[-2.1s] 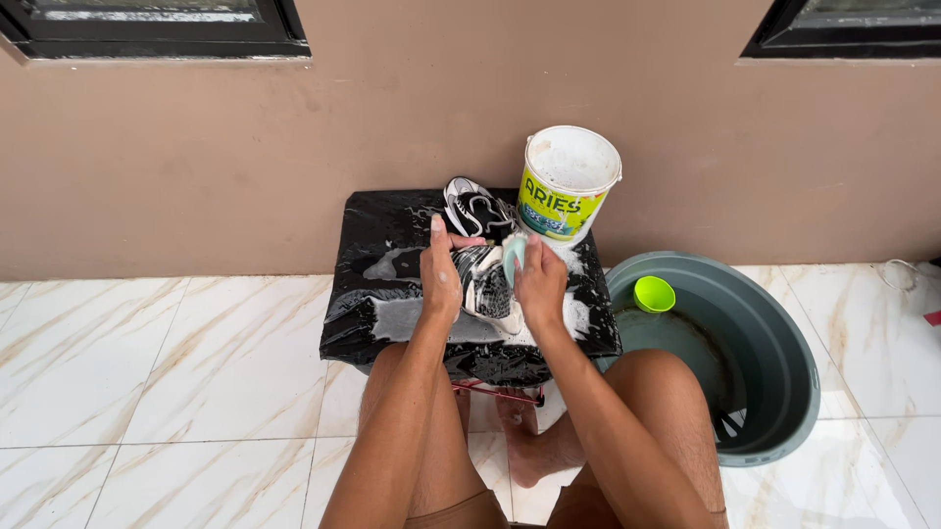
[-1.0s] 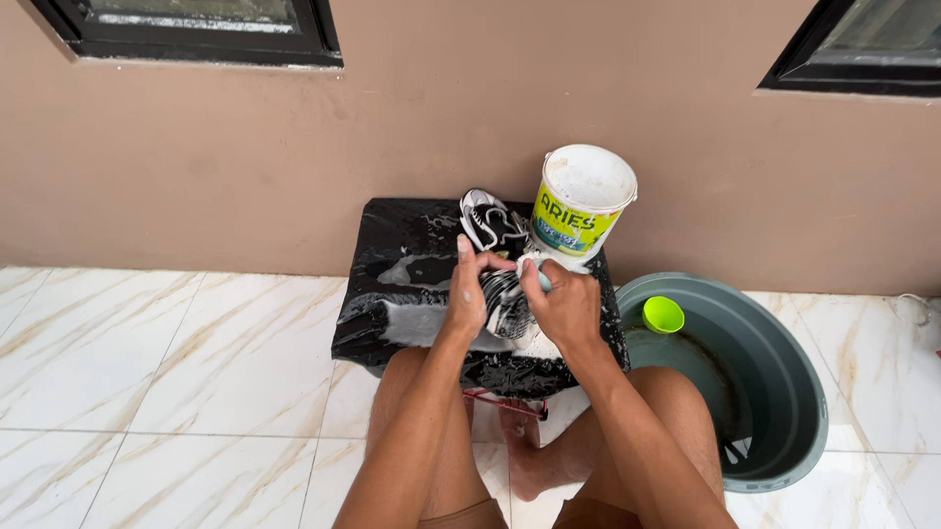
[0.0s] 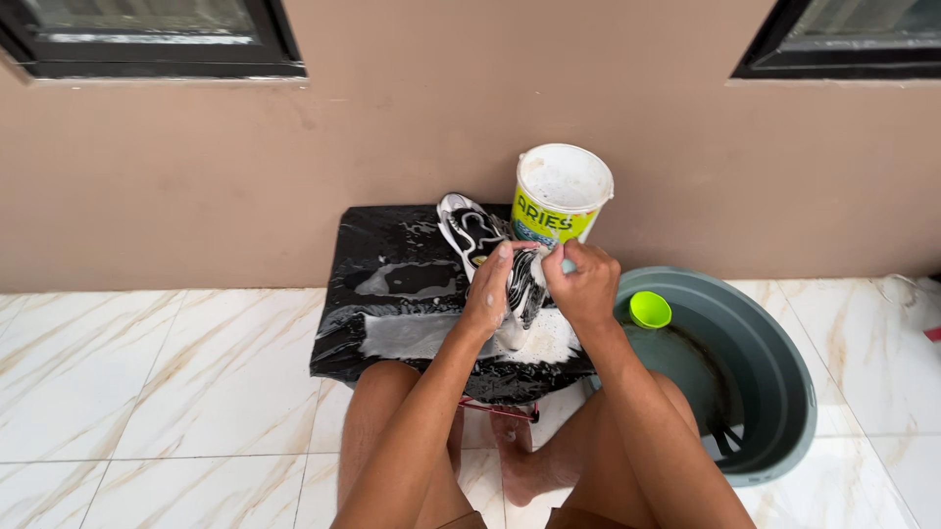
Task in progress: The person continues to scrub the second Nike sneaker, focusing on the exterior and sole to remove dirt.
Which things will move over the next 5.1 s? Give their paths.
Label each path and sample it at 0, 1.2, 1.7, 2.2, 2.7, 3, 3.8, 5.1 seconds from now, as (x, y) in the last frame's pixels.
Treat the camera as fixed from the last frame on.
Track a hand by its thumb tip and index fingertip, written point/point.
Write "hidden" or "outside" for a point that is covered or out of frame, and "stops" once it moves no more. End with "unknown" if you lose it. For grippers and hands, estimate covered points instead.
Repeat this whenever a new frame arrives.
pale blue scrub brush: (559, 266) (572, 267) (562, 277) (538, 307) (568, 286) (515, 332) (511, 330) (533, 297)
left hand: (506, 244)/(539, 240) (532, 247)/(562, 258) (529, 249)/(560, 256) (528, 252)/(553, 262) (517, 250)/(546, 260) (513, 248)/(545, 258) (499, 238)/(548, 263) (502, 237)/(548, 267)
right hand: (560, 248)/(568, 271) (584, 243)/(591, 270) (572, 256)/(572, 281) (541, 287)/(537, 317) (585, 271)/(577, 291) (514, 306)/(523, 332) (518, 303)/(515, 326) (531, 278)/(536, 305)

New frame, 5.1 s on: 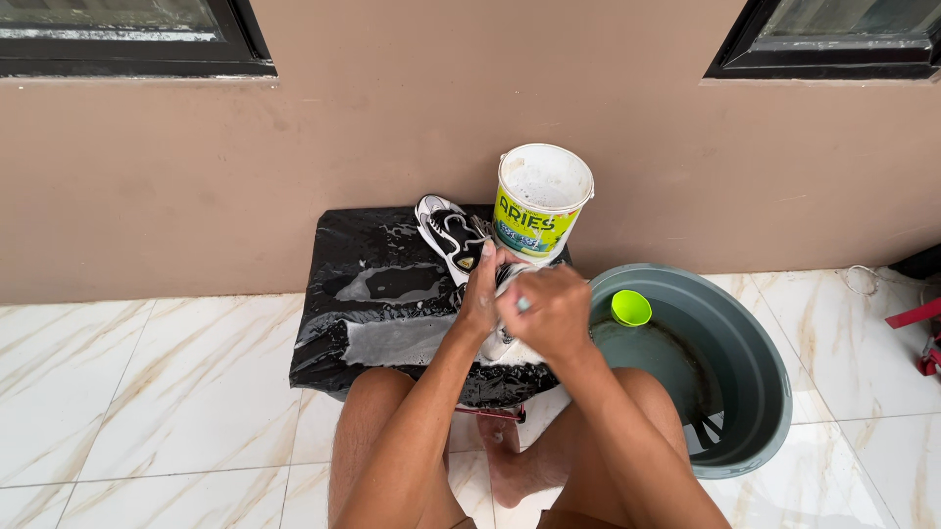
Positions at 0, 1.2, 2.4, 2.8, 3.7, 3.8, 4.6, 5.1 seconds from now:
black and white sneaker: (507, 294) (511, 310) (495, 302) (484, 314) (471, 298) (468, 294) (476, 316) (482, 310)
pale blue scrub brush: (519, 301) (535, 273) (502, 327) (524, 306) (490, 327) (489, 313) (496, 288) (510, 313)
left hand: (486, 241)/(533, 269) (482, 244)/(522, 264) (488, 259)/(507, 254) (479, 267)/(500, 269) (439, 257)/(467, 263) (442, 260)/(468, 262) (442, 253)/(462, 252) (437, 244)/(465, 248)
right hand: (517, 282)/(523, 309) (556, 250)/(559, 279) (494, 311)/(505, 339) (522, 292)/(514, 300) (477, 328)/(498, 319) (474, 317)/(499, 305) (480, 282)/(497, 283) (489, 309)/(503, 314)

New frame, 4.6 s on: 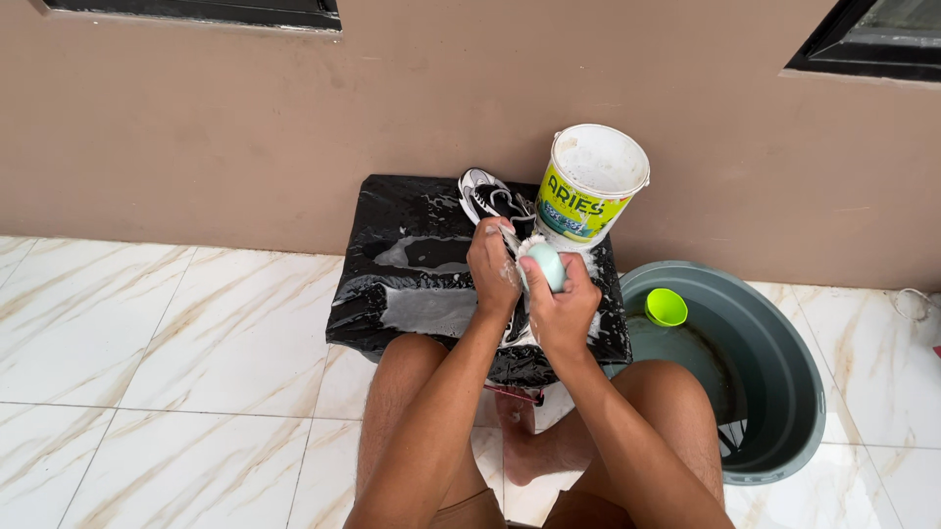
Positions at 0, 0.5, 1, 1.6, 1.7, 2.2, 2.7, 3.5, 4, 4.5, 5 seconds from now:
black and white sneaker: (518, 294) (524, 288) (538, 297) (540, 301) (537, 300) (543, 303) (533, 305) (522, 302) stops
pale blue scrub brush: (543, 267) (552, 295) (568, 276) (570, 272) (562, 290) (562, 261) (555, 275) (545, 278) (551, 264) (555, 302) (557, 303)
left hand: (491, 227)/(510, 228) (487, 218)/(513, 224) (508, 227)/(532, 239) (508, 233)/(528, 243) (509, 232)/(526, 242) (517, 237)/(533, 246) (518, 249)/(535, 257) (491, 252)/(513, 255) (506, 257)/(529, 262) (496, 256)/(519, 258) (493, 255)/(515, 256)
right hand: (527, 260)/(544, 262) (531, 288)/(544, 295) (563, 264)/(564, 293) (578, 253)/(562, 286) (575, 272)/(557, 299) (581, 241)/(569, 276) (574, 256)/(566, 290) (567, 264)/(550, 289) (580, 249)/(556, 280) (575, 291)/(551, 307) (574, 289)/(548, 301)

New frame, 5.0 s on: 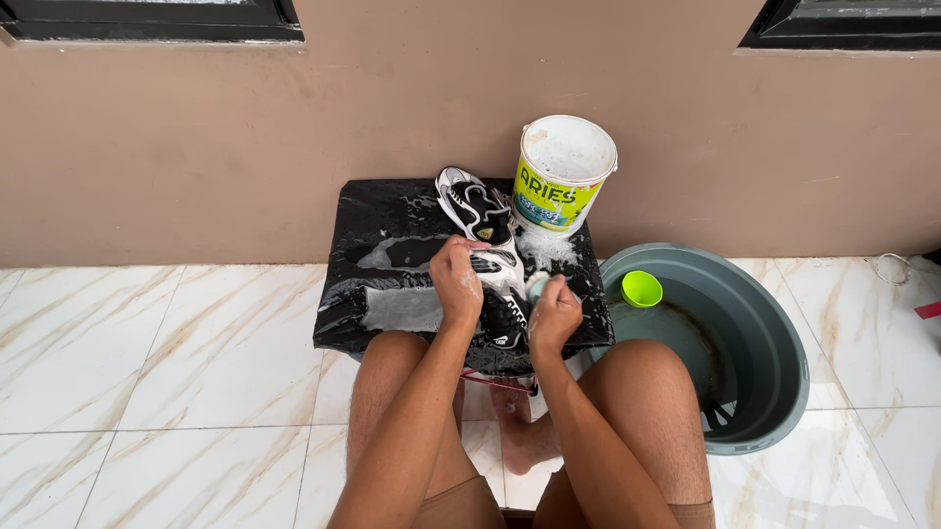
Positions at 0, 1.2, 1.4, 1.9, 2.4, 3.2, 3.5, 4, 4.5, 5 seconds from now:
pale blue scrub brush: (538, 288) (532, 278) (522, 271) (530, 283) (526, 264) (530, 268) (523, 286) (513, 276) (521, 285) (520, 286)
left hand: (468, 245)/(490, 244) (455, 250)/(478, 246) (457, 250)/(481, 248) (463, 236)/(479, 253) (482, 234)/(494, 251) (504, 242)/(468, 218) (462, 224)/(455, 216) (431, 224)/(466, 228) (432, 228)/(462, 230) (445, 228)/(470, 243)
right hand: (554, 273)/(530, 287) (551, 268)/(531, 290) (546, 260)/(527, 284) (557, 269)/(536, 295) (557, 239)/(537, 277) (547, 250)/(540, 276) (531, 272)/(530, 296) (526, 258)/(517, 286) (532, 273)/(525, 299) (533, 265)/(539, 299)

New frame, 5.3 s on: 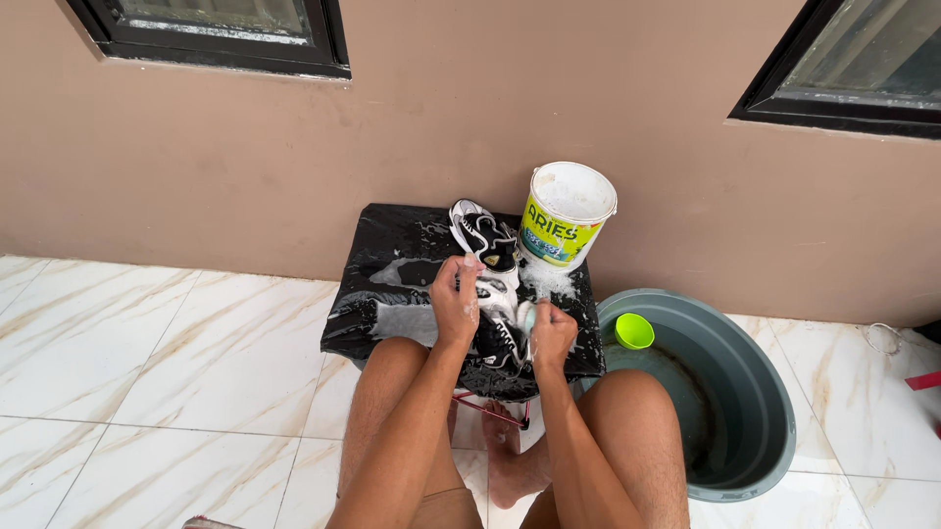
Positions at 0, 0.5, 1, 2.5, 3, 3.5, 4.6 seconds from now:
pale blue scrub brush: (528, 317) (526, 314) (525, 313) (514, 303) (530, 307) (537, 307) (530, 317)
left hand: (463, 253)/(481, 268) (452, 257)/(470, 265) (446, 261)/(462, 267) (466, 267)/(475, 288) (472, 270)/(479, 292) (481, 268)/(484, 293) (483, 268)/(485, 293)
right hand: (538, 301)/(528, 319) (543, 299)/(533, 319) (542, 299)/(533, 327) (536, 283)/(522, 315) (548, 282)/(539, 316) (551, 287)/(545, 318) (550, 299)/(538, 319)

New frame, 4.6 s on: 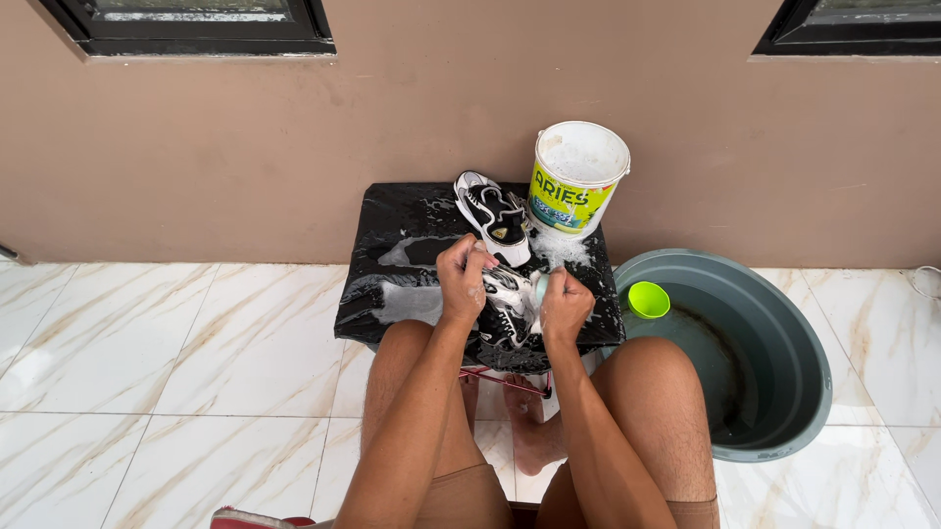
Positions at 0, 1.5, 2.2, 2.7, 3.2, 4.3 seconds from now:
pale blue scrub brush: (540, 291) (551, 293) (542, 298) (547, 271) (525, 268) (543, 308)
left hand: (485, 245)/(490, 270) (505, 248)/(520, 243) (463, 242)/(506, 260) (477, 241)/(515, 263) (470, 238)/(505, 260) (496, 284)/(477, 266)
right hand: (560, 271)/(548, 292) (576, 271)/(565, 299) (558, 276)/(552, 312) (563, 254)/(556, 287) (544, 247)/(541, 283) (544, 289)/(545, 316)

